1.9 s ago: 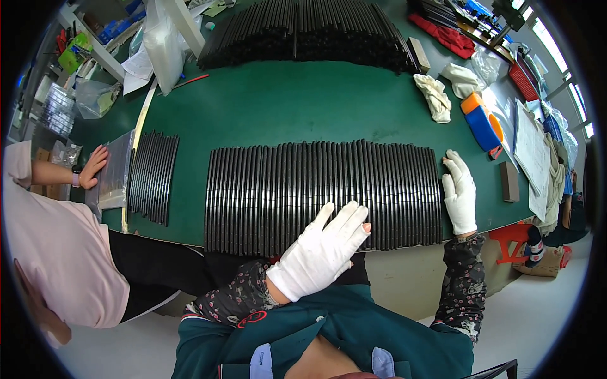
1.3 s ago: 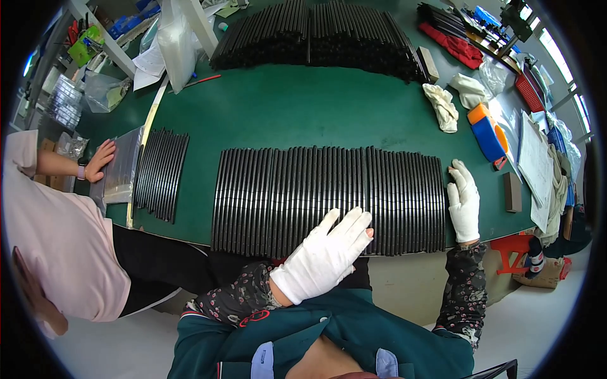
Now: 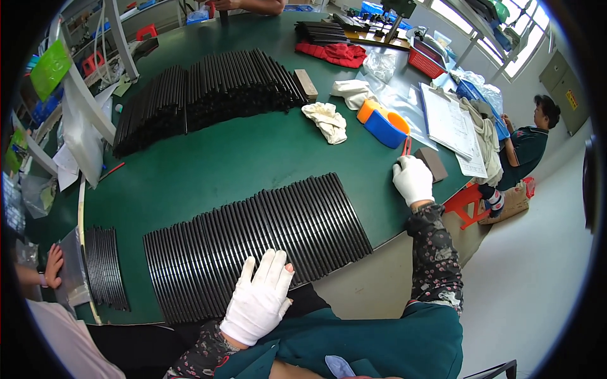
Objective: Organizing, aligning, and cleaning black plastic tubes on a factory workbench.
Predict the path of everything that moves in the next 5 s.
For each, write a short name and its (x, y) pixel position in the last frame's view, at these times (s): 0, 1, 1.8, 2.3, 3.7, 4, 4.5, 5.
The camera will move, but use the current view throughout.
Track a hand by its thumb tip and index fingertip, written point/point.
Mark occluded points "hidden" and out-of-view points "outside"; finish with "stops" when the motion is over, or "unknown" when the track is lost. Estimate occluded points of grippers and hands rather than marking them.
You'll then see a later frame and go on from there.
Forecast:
red utility knife: (407, 149) (370, 170) (294, 190) stops
left hand: (288, 304)/(287, 268) (296, 297)/(296, 265) stops
right hand: (396, 167)/(400, 164) (384, 187)/(379, 172) (321, 196)/(311, 184) (319, 195)/(310, 184) (318, 193)/(309, 183) (317, 191)/(307, 181) (317, 196)/(311, 184) (312, 197)/(309, 186)

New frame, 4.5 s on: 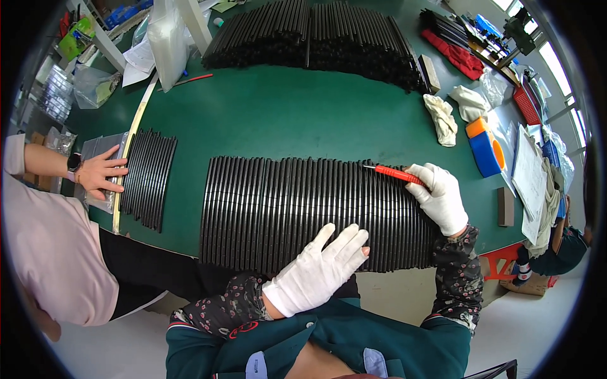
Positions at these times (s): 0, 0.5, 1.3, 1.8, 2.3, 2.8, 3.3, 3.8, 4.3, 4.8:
red utility knife: (397, 173) (393, 173) (435, 133) (440, 142) (440, 138) (435, 140) (439, 149) stops
left hand: (346, 271)/(362, 249) (348, 270)/(363, 250) (341, 276)/(359, 249) (343, 276)/(360, 247) (343, 281)/(361, 247) (357, 291)/(381, 263) (358, 287)/(377, 268) (356, 288)/(375, 267) (371, 283)/(388, 266) (378, 282)/(397, 261)
right hand: (407, 186)/(408, 173) (403, 186)/(405, 173) (433, 161)/(440, 142) (445, 157)/(450, 145) (444, 153)/(449, 143) (443, 156)/(450, 142) (340, 262)/(311, 221) (323, 294)/(286, 259) (309, 259)/(282, 211) (288, 233)/(271, 181)

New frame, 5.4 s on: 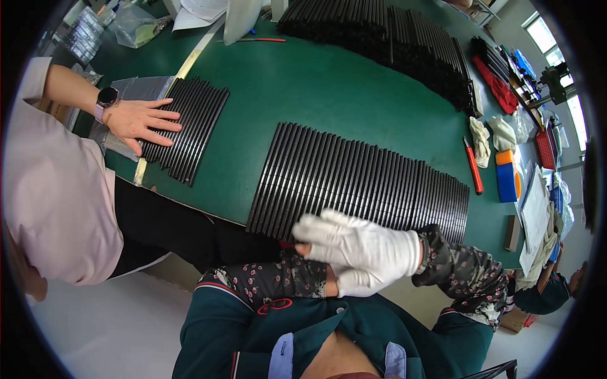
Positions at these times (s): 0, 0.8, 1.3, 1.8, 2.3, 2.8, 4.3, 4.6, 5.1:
wide row of black plastic tubes: (363, 195) (363, 195) (363, 195) (363, 195) (363, 195) (363, 195) (382, 202) (364, 194) (364, 196)
left hand: (412, 273)/(426, 258) (267, 219)/(271, 207) (240, 162)/(249, 135) (237, 163)/(247, 139) (233, 163)/(245, 142) (262, 173)/(261, 136) (277, 182)/(281, 149) (286, 185)/(280, 152) (265, 183)/(263, 146)
right hand: (336, 286)/(303, 240) (313, 294)/(282, 251) (286, 244)/(268, 189) (298, 293)/(265, 244) (348, 275)/(341, 220) (381, 304)/(389, 266) (450, 253)/(466, 227) (431, 229)/(448, 194) (432, 205)/(446, 174)

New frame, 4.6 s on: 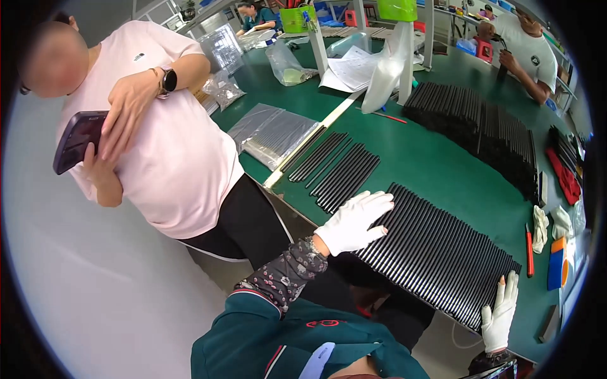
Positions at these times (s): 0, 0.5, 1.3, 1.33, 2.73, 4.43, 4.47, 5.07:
left hand: (384, 232)/(388, 206) (371, 224)/(379, 196) (365, 219)/(373, 194) (365, 218)/(373, 194) (358, 212)/(368, 191) (472, 345)/(495, 309) (473, 346)/(496, 310) (471, 346)/(495, 319)
right hand: (482, 306)/(504, 276) (489, 283)/(507, 256) (508, 260)/(512, 251) (507, 261)/(511, 253) (505, 265)/(510, 259) (507, 264)/(507, 253) (510, 264)/(509, 254) (520, 271)/(515, 259)

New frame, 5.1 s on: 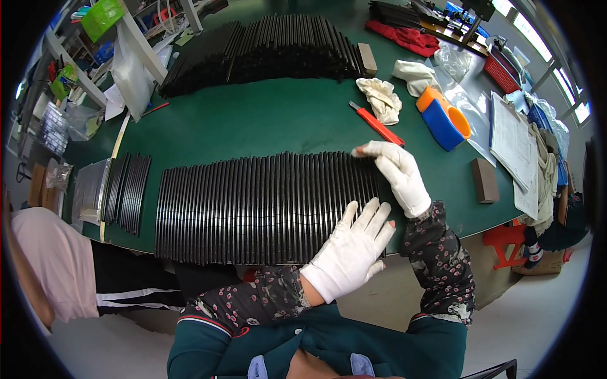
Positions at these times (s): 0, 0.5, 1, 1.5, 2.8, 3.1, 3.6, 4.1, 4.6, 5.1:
left hand: (382, 265)/(389, 223) (381, 265)/(388, 224) (377, 276)/(390, 231) (355, 264)/(359, 220) (314, 263)/(313, 214) (317, 264)/(315, 216) (320, 264)/(317, 216) (321, 264)/(318, 216) (321, 265)/(320, 214) (319, 265)/(313, 213)
right hand: (377, 158)/(361, 150) (378, 154)/(364, 147) (378, 153)/(361, 146) (377, 154)/(361, 148) (361, 157)/(349, 142) (321, 170)/(302, 149) (324, 173)/(303, 154) (297, 171)/(293, 132) (382, 207)/(384, 173) (401, 214)/(402, 188)

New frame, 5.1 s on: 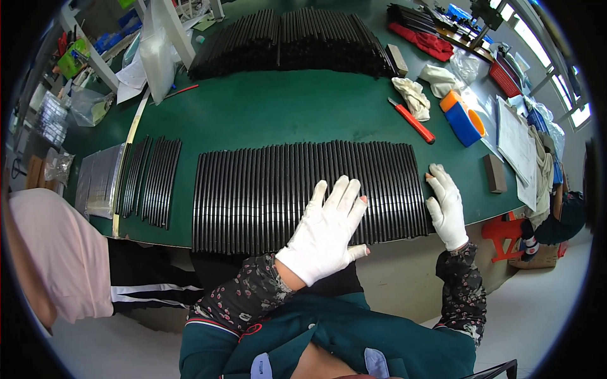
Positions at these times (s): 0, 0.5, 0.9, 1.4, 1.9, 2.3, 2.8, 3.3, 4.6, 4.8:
left hand: (364, 249)/(361, 199) (359, 247)/(361, 201) (384, 263)/(393, 216) (388, 312)/(413, 271) (378, 311)/(419, 278) (386, 304)/(421, 283) (397, 245)/(420, 209) (359, 314)/(386, 272) (217, 228)/(212, 189) (230, 234)/(225, 191)
right hand: (429, 201)/(429, 178) (425, 203)/(428, 180) (427, 202)/(424, 183) (425, 201)/(421, 184) (424, 203)/(422, 185) (426, 200)/(424, 183) (428, 197)/(426, 181) (431, 200)/(428, 182) (435, 209)/(430, 195) (433, 216)/(430, 200)

